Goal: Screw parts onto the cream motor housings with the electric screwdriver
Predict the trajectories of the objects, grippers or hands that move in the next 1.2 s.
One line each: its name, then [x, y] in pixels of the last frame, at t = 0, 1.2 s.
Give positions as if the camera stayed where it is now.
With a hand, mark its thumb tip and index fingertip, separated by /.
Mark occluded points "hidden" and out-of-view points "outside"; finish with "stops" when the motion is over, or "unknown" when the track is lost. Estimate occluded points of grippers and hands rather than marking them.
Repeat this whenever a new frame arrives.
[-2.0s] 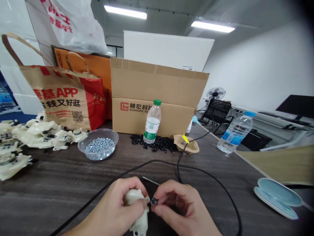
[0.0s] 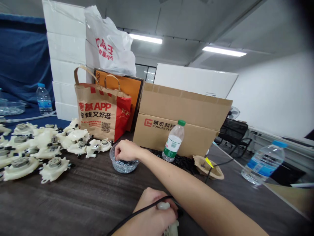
cream motor housing: [168, 220] outside
left hand: [171, 212]/[178, 215] [197, 218]/[192, 219]
right hand: [114, 159]/[117, 156] outside

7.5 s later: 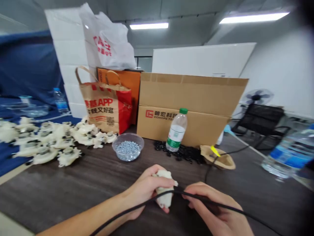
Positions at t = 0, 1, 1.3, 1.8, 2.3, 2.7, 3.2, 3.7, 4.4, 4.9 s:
cream motor housing: [165, 188] [173, 210] [175, 212] [175, 208] [177, 209] [176, 205] [173, 211] [172, 218] [172, 220] [171, 208]
small black plastic part: hidden [185, 204] [189, 199] [188, 197] hidden hidden hidden hidden [186, 205] [182, 196]
left hand: [175, 182]/[168, 178] [180, 226]/[180, 204] [185, 225]/[186, 201] [187, 223]/[187, 199] [187, 215]/[188, 198] [190, 208]/[186, 194] [183, 193]/[183, 204] [181, 200]/[183, 203] [185, 208]/[187, 214] [183, 196]/[182, 205]

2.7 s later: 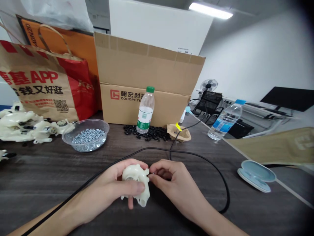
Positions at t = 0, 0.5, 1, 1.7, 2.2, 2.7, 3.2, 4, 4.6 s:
cream motor housing: [136, 183] [132, 190] [131, 197] [132, 198] [131, 187] [133, 189] stops
small black plastic part: hidden hidden hidden [146, 180] [143, 173] stops
small silver screw: [152, 174] hidden hidden hidden hidden hidden [145, 179] stops
left hand: [147, 182]/[148, 169] [143, 170]/[143, 180] [141, 176]/[144, 179] [145, 183]/[147, 188] [144, 173]/[143, 180] [144, 175]/[150, 171] [142, 169]/[149, 166] [143, 172]/[145, 180] [143, 174]/[144, 184]
right hand: [149, 175]/[148, 178] [154, 172]/[151, 173] [159, 184]/[149, 188] [159, 186]/[146, 189] [147, 182]/[143, 190] [146, 180]/[144, 188] [146, 179]/[145, 184] [145, 180]/[143, 187] [143, 181]/[147, 184]

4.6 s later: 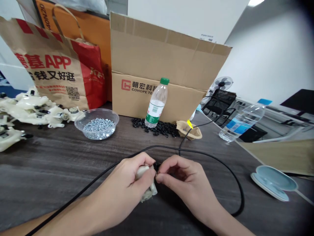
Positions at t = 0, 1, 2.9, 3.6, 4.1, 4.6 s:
cream motor housing: [147, 182] [145, 188] [138, 158] [138, 158] [136, 154] [137, 154]
small black plastic part: [156, 167] [158, 172] [140, 141] [140, 141] [138, 139] [137, 139]
black-handled screwdriver: hidden hidden hidden [177, 174] [173, 172] [173, 166]
small silver screw: [156, 174] hidden [143, 148] [142, 148] [141, 146] [141, 145]
left hand: [155, 168]/[155, 177] [156, 177]/[157, 182] [144, 143]/[145, 147] [144, 143]/[145, 146] [141, 141]/[143, 144] [140, 142]/[140, 146]
right hand: [155, 175]/[159, 178] [155, 187]/[158, 170] unknown

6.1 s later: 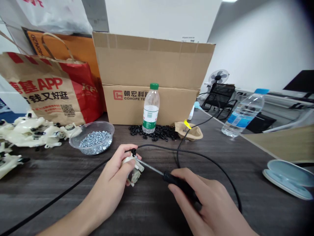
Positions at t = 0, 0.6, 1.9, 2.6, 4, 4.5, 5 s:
cream motor housing: [133, 168] [146, 207] outside [143, 200] [132, 169] [131, 168] [133, 167]
small black plastic part: [133, 152] [154, 179] [156, 204] [150, 176] [131, 152] stops
black-handled screwdriver: [171, 178] [174, 182] [167, 216] [179, 180] [171, 176] [168, 177] [169, 174]
small silver screw: [136, 158] [157, 186] hidden [152, 183] [135, 156] stops
left hand: [135, 155]/[136, 149] [152, 186]/[158, 178] [159, 202]/[169, 210] [147, 181]/[156, 177] [132, 154]/[135, 148] [128, 153]/[132, 149] [129, 155]/[135, 148]
right hand: [180, 182]/[171, 176] [171, 186]/[165, 184] [179, 209]/[171, 225] [182, 182]/[172, 173] [177, 182]/[169, 175] [180, 180]/[167, 171] [174, 178]/[167, 171]

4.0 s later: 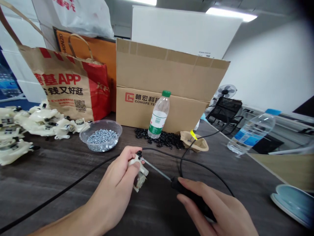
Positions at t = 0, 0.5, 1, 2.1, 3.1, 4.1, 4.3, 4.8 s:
black-handled screwdriver: [179, 186] [176, 186] [176, 183] [177, 190] [174, 187] [175, 188] [173, 190] [174, 191]
left hand: [141, 157]/[143, 151] [136, 156]/[140, 152] [137, 158]/[143, 151] [146, 176]/[146, 151] stops
right hand: [185, 192]/[176, 184] [189, 191]/[175, 180] [180, 187]/[173, 180] [179, 194]/[176, 192] [182, 189]/[173, 191] [177, 195]/[172, 198] [177, 190]/[174, 199] [174, 198]/[172, 197]

